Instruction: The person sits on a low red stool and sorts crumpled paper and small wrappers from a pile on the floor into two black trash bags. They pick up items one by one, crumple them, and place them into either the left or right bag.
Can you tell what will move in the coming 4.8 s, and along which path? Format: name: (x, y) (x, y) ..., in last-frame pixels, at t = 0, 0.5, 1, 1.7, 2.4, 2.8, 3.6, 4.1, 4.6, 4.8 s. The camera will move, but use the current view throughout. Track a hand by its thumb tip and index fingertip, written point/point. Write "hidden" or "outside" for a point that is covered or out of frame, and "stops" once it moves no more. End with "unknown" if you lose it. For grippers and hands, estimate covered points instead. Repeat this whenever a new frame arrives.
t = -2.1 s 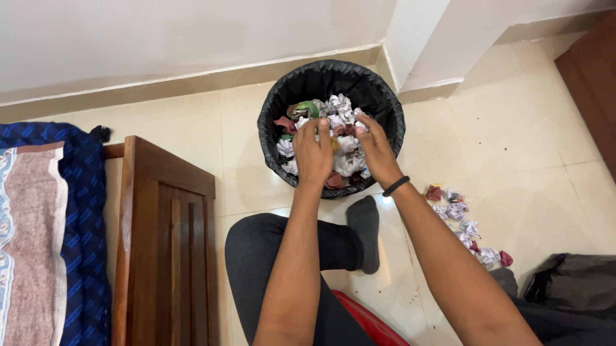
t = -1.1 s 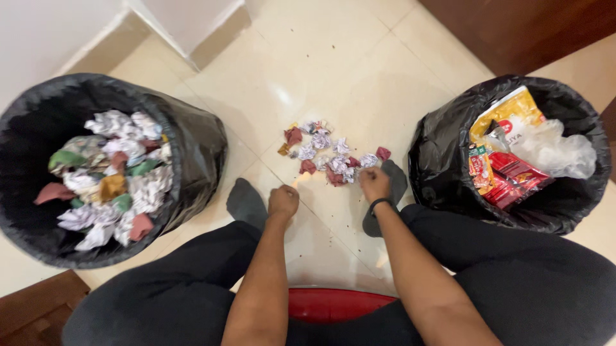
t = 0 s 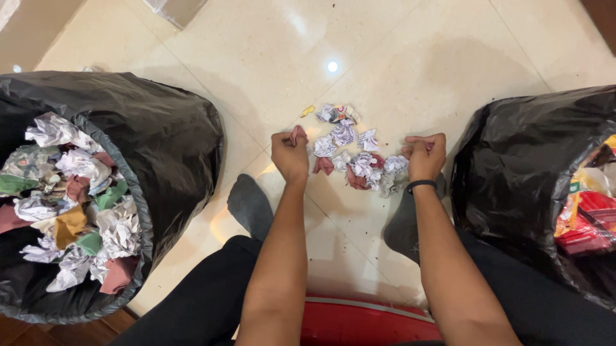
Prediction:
crumpled white paper piece: (368, 140) (368, 140) (372, 152) (382, 148) (395, 197) (333, 245) (135, 250) hidden hidden hidden
crumpled dark pink paper: (412, 147) hidden hidden hidden hidden hidden (136, 263) (107, 290) stops
crumpled red and brown paper: (296, 135) hidden hidden hidden hidden hidden hidden (71, 293) stops
left hand: (302, 134)/(293, 137) (282, 142)/(290, 146) (314, 168)/(307, 165) (311, 162)/(305, 162) (313, 177)/(324, 194) (236, 224)/(253, 245) outside/(12, 281) (62, 296)/(85, 273) (330, 202)/(325, 202) (328, 214)/(323, 204)
right hand: (419, 143)/(422, 142) (373, 142)/(391, 139) (366, 149)/(382, 148) (375, 152)/(387, 149) (402, 167)/(391, 175) (346, 191)/(345, 230) (85, 231)/(105, 235) (279, 193)/(257, 203) (412, 190)/(407, 194) (403, 188)/(409, 180)

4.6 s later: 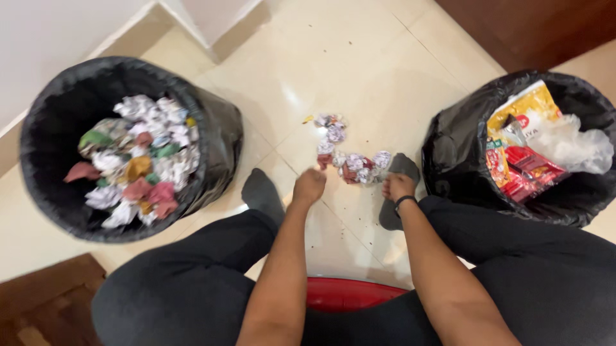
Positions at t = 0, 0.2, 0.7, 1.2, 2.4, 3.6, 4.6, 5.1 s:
crumpled white paper ball: (382, 160) (382, 160) (376, 168) (388, 161) (388, 171) hidden hidden hidden
crumpled reddish paper piece: (324, 161) (324, 161) (319, 169) (319, 178) (313, 164) hidden hidden hidden
left hand: (325, 171)/(320, 175) (323, 192)/(318, 186) (325, 172)/(325, 162) (322, 177)/(321, 172) (324, 161)/(316, 162) (58, 199)/(86, 188) (243, 156)/(233, 142) (331, 186)/(328, 183)
right hand: (388, 169)/(385, 173) (381, 167)/(385, 161) (373, 172)/(379, 164) (385, 157)/(387, 155) (383, 169)/(383, 169) (186, 162)/(196, 179) (348, 121)/(344, 125) (363, 160)/(361, 163)

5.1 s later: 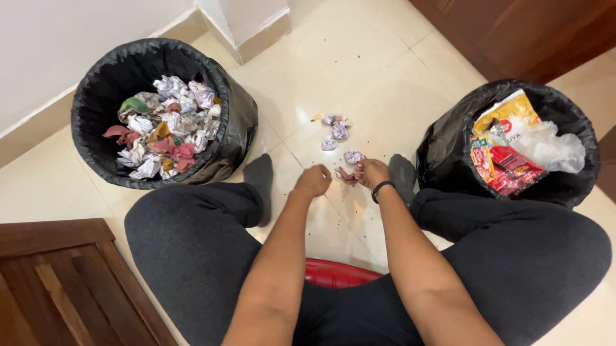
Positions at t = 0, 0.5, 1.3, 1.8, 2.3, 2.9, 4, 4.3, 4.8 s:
crumpled reddish-brown paper: (346, 176) (346, 176) (350, 197) hidden hidden hidden (138, 142) stops
crumpled white and maroon paper wad: (359, 172) (359, 172) (367, 180) (357, 175) (352, 138) (240, 114) (120, 166) stops
left hand: (331, 178)/(328, 176) (337, 184)/(332, 178) (352, 195)/(350, 193) (331, 174)/(335, 172) (352, 150)/(347, 126) (224, 110)/(226, 99) (291, 113)/(293, 114) (321, 173)/(319, 176) (324, 166)/(322, 164)
right hand: (362, 160)/(360, 163) (368, 178)/(378, 177) (358, 184)/(368, 179) (354, 173)/(361, 166) (362, 119)/(353, 126) (275, 137)/(279, 128) (362, 170)/(359, 173) (342, 191)/(344, 187) (335, 193)/(339, 194)

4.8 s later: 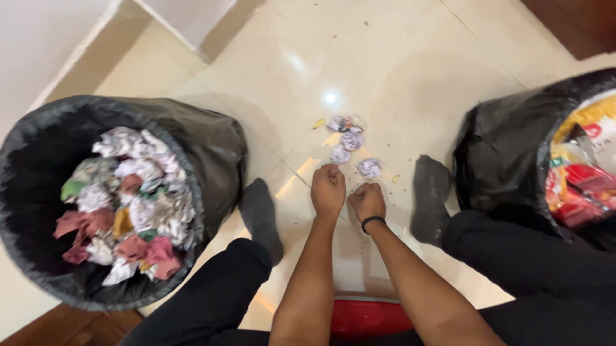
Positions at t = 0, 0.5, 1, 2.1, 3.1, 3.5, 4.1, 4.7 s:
crumpled white paper ball: (370, 168) (355, 177) (348, 181) (366, 181) (45, 233) hidden hidden hidden
left hand: (337, 172)/(335, 168) (360, 189)/(363, 179) (357, 185)/(352, 180) (362, 159)/(369, 155) (51, 222)/(65, 211) (293, 151)/(292, 150) (320, 142)/(318, 141) (318, 141)/(316, 137)
right hand: (354, 195)/(359, 194) (398, 179)/(399, 177) (399, 178)/(399, 183) (564, 121)/(544, 122) (352, 160)/(349, 164) (388, 169)/(387, 170) (402, 172)/(408, 172) (394, 173)/(397, 172)

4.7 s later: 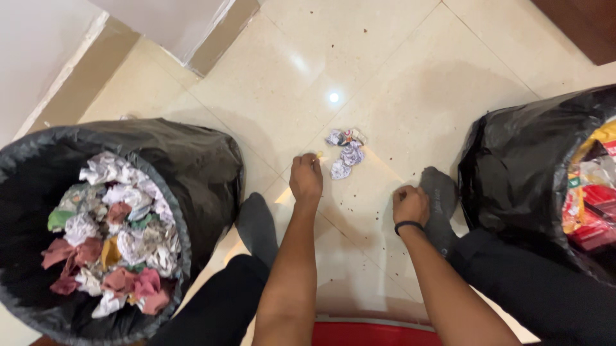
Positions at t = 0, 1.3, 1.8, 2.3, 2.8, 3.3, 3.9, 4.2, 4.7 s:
small yellow scrap: (319, 156) (317, 219) (316, 218) (216, 210) hidden hidden hidden hidden hidden
crumpled lilac-white paper ball: (352, 155) (352, 155) (352, 155) (352, 155) (352, 155) (352, 155) (351, 166) (353, 173) (384, 199)
crumpled white paper ball: (340, 170) (340, 170) (340, 170) (340, 170) (340, 170) (340, 170) (334, 195) (334, 195) (344, 196)
left hand: (316, 162)/(314, 157) (308, 238)/(308, 226) (316, 233)/(307, 219) (217, 225)/(208, 211) (323, 211)/(318, 204) (332, 203)/(328, 197) (339, 198)/(333, 187) (339, 198)/(334, 188) (337, 179)/(348, 196)
right hand: (396, 194)/(400, 193) (327, 210)/(320, 208) (326, 211)/(321, 206) (332, 200)/(328, 204) (362, 205)/(357, 206) (366, 184)/(366, 184) (345, 167)/(365, 170) (347, 175)/(365, 176) (363, 194)/(379, 188)

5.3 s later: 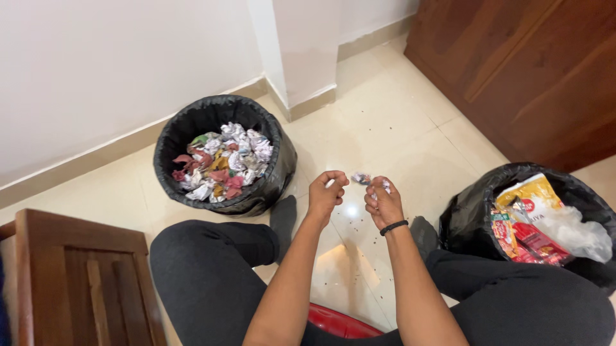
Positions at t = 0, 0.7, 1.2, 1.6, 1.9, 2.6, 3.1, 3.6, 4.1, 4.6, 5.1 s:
crumpled printed paper scrap: (361, 179) (361, 179) (361, 179) (361, 179) (361, 179) (361, 179) (361, 179) (361, 179) (363, 187) (362, 194) (333, 187)
crumpled lilac-white paper ball: (381, 188) (353, 204) (355, 205) (348, 206) (336, 188) (183, 174) stops
crumpled white paper ball: (331, 183) (312, 190) (266, 176) (228, 164) hidden hidden hidden hidden hidden hidden hidden
left hand: (342, 176)/(344, 178) (308, 170)/(310, 169) (258, 166)/(284, 179) (238, 162)/(246, 160) (339, 186)/(329, 180) (295, 165)/(299, 166) (346, 211)/(347, 209) (354, 199)/(349, 189) (362, 198)/(359, 180) (364, 200)/(359, 198) (329, 183)/(327, 188)
right hand: (382, 175)/(374, 182) (352, 180)/(349, 175) (368, 172)/(357, 196) (357, 180)/(351, 192) (356, 175)/(329, 178) (363, 187)/(359, 192) (369, 234)/(367, 237) (378, 200)/(384, 200) (365, 203)/(367, 200) (367, 204)/(363, 206) (340, 193)/(340, 195)

